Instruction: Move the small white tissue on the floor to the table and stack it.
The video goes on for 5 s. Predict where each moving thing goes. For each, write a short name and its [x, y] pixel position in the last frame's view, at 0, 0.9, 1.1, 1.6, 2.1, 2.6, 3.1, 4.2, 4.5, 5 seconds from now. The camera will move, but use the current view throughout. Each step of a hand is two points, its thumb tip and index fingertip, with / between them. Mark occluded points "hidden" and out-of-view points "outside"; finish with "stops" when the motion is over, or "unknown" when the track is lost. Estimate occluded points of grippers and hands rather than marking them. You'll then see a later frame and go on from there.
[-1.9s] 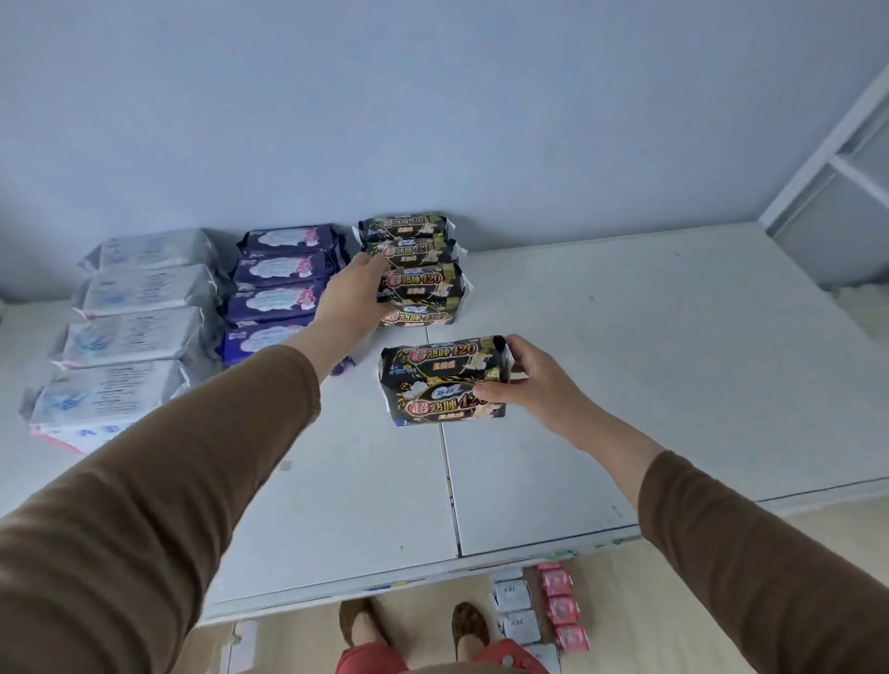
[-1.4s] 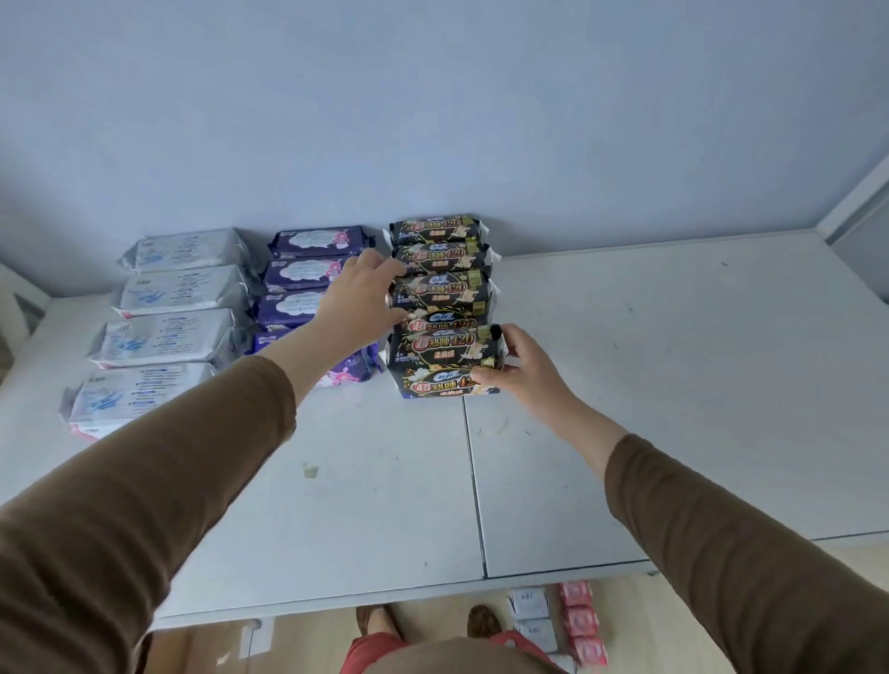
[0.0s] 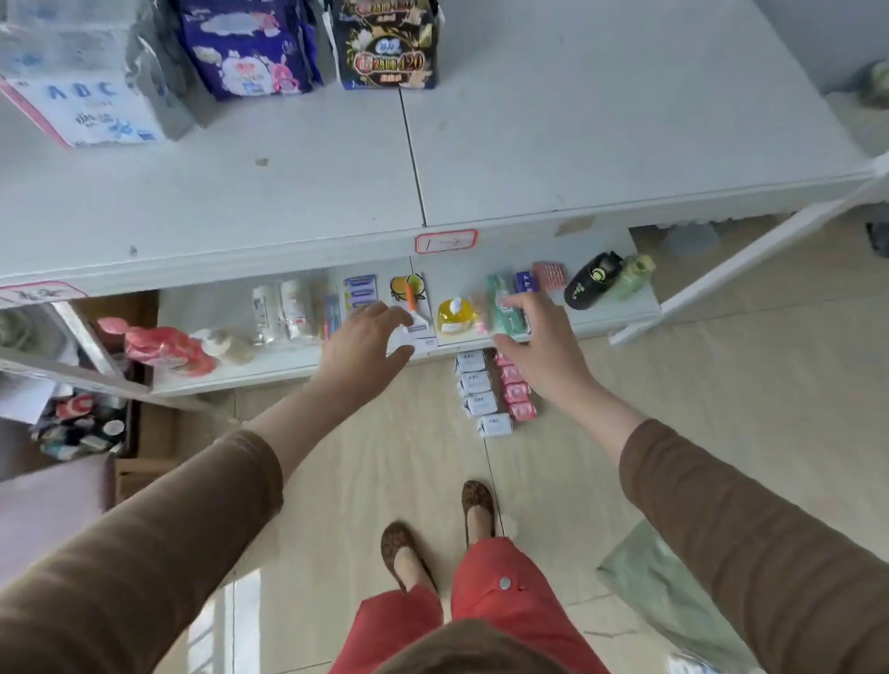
small white ABC tissue pack: [495, 425] [495, 425] [495, 425] [493, 435] [512, 445] [572, 380] [622, 191] outside outside outside
small white ABC tissue pack: [481, 404] [481, 404] [481, 404] [484, 408] [475, 423] [498, 369] [514, 177] outside outside outside
left hand: [408, 345]/[407, 323] [475, 451]/[470, 431] [471, 438]/[469, 415] [473, 427]/[477, 404] [472, 435]/[463, 413] [498, 392]/[483, 351] [509, 206]/[492, 148] outside outside outside
right hand: [497, 337]/[505, 307] [526, 455]/[528, 431] [515, 445]/[512, 417] [503, 451]/[503, 429] [516, 459]/[523, 440] [582, 397]/[582, 366] [633, 209]/[631, 180] [530, 8]/outside [507, 7]/outside [492, 12]/outside

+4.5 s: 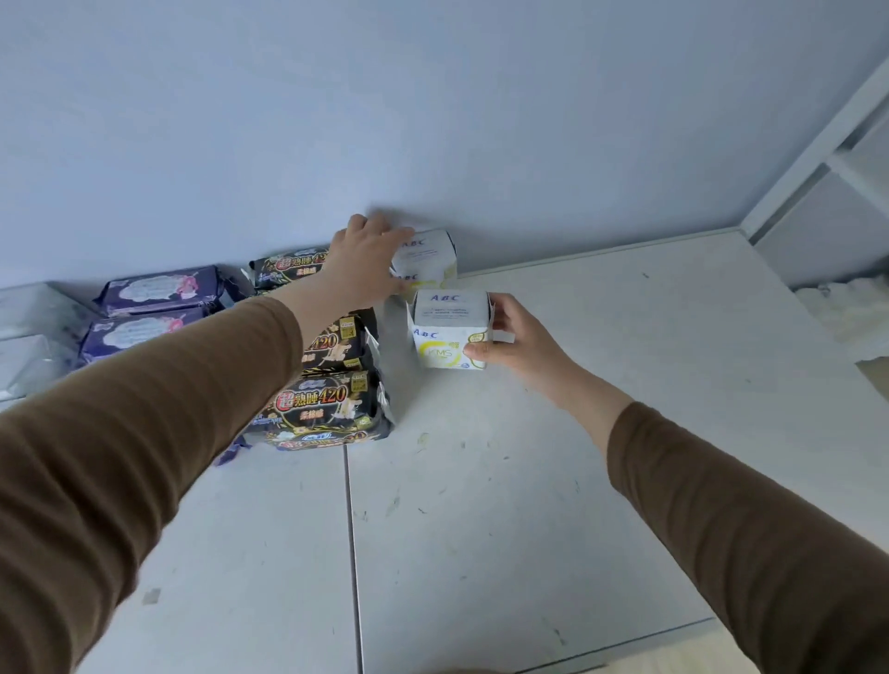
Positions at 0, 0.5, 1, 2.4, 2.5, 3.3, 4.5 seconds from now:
small white ABC tissue pack: [450, 328] [434, 304] stops
small white ABC tissue pack: [483, 620] [483, 620] [483, 620] [483, 620] [483, 620] outside outside
small white ABC tissue pack: [478, 597] [478, 597] [478, 597] [478, 597] [478, 597] [477, 643] [477, 520]
left hand: [408, 283]/[408, 230] [374, 322]/[368, 275] [440, 502]/[431, 447] outside/[457, 648] [469, 652]/[457, 622] [478, 666]/[464, 628] [471, 567]/[433, 484]
right hand: [469, 352]/[476, 306] [454, 335]/[463, 284] [526, 486]/[516, 434] outside/[522, 652] [513, 668]/[512, 627] outside outside/[612, 608]

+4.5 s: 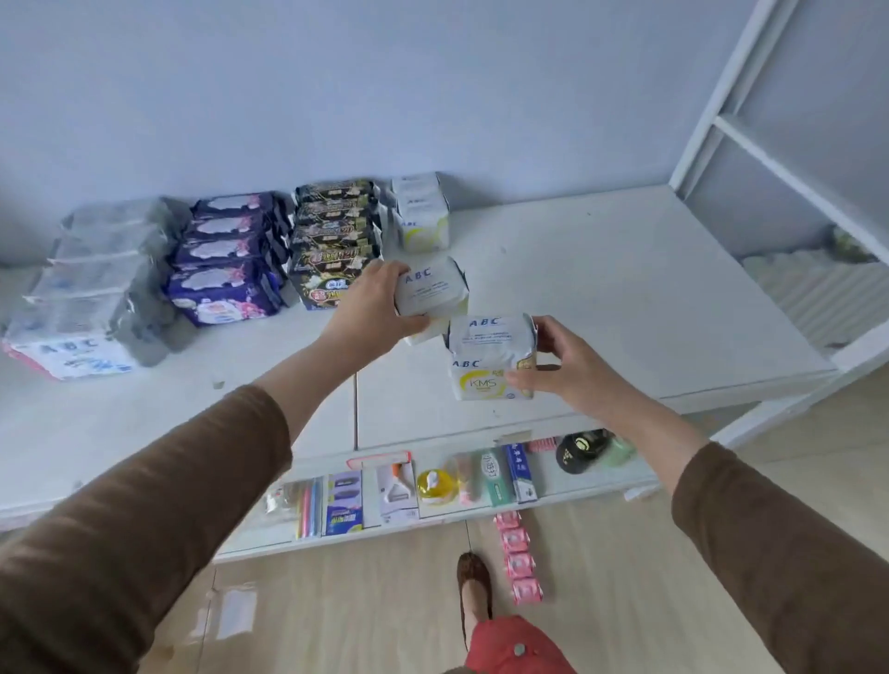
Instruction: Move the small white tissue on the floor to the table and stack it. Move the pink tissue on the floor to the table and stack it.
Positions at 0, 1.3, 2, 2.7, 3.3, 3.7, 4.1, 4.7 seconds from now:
small white ABC tissue pack: [492, 356] [437, 269] stops
small white ABC tissue pack: [432, 293] [434, 229] stops
pink tissue pack: [526, 591] [526, 591] [526, 591] [526, 591] [526, 591] [525, 596] [558, 625] [633, 589]
pink tissue pack: [520, 564] [520, 564] [520, 564] [520, 564] [520, 564] [524, 565] [522, 590] [553, 590]
left hand: [427, 323]/[407, 275] [396, 249]/[396, 231] [434, 447]/[437, 420] [528, 647]/[525, 617] [512, 581]/[515, 556] [521, 579]/[517, 552] [518, 605]/[513, 581] [561, 618]/[541, 567]
right hand: [507, 376]/[510, 335] [455, 284]/[453, 253] [509, 435]/[507, 408] [601, 637]/[596, 611] [542, 610]/[538, 577] [529, 610]/[528, 581] [559, 643]/[565, 621] [624, 612]/[632, 571]

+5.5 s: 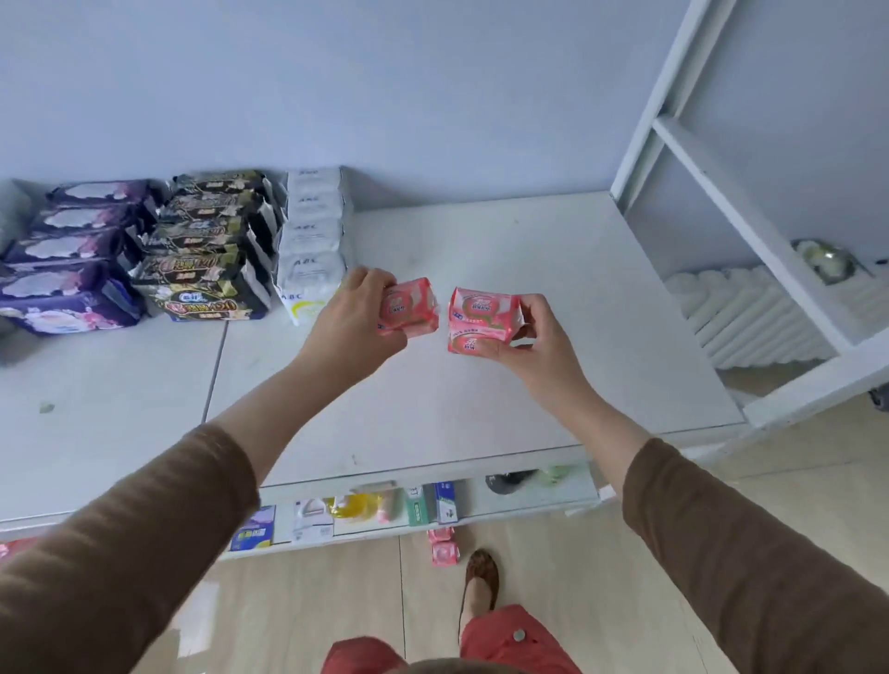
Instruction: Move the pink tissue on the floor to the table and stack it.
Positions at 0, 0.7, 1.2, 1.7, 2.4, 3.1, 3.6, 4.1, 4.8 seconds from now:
pink tissue pack: [483, 321] [428, 246] [405, 220] stops
pink tissue pack: [408, 307] [397, 189] stops
pink tissue pack: [444, 553] [444, 553] [444, 553] [444, 553] [444, 553] [444, 553] [444, 553] [463, 588] [467, 624]
pink tissue pack: [440, 534] [440, 534] [440, 534] [440, 534] [440, 534] [440, 534] [440, 534] [440, 547] [394, 587]
left hand: [395, 336]/[391, 292] [384, 196]/[383, 169] [356, 183]/[368, 175] [360, 236]/[361, 213] [357, 524]/[362, 486] [423, 643]/[419, 610] [430, 552]/[428, 528] [443, 561]/[433, 542] [418, 630]/[389, 569]
right hand: [471, 344]/[502, 314] [422, 259]/[442, 237] [396, 231]/[415, 209] [410, 241]/[442, 201] [444, 527]/[444, 485] [476, 656]/[486, 619] [451, 582]/[458, 542] [463, 603]/[471, 584] [456, 666]/[477, 597]

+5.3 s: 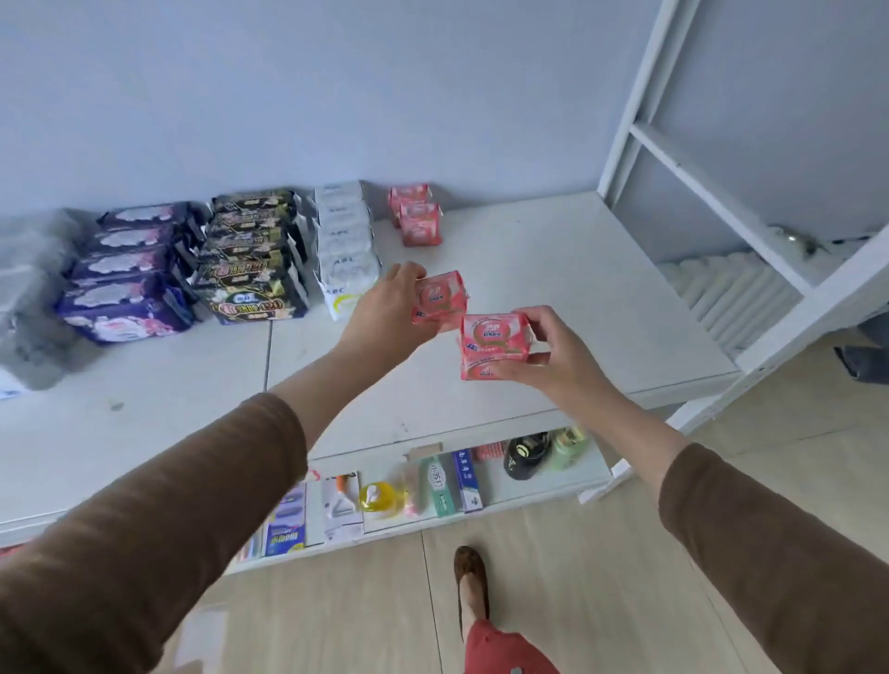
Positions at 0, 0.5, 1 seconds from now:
pink tissue pack: [495, 345] [454, 276] [438, 264]
pink tissue pack: [439, 299] [430, 235] [430, 234]
left hand: [442, 324]/[422, 286] [425, 245]/[412, 225] [424, 219]/[414, 222]
right hand: [491, 369]/[508, 324] [453, 289]/[464, 262] [438, 278]/[451, 250]

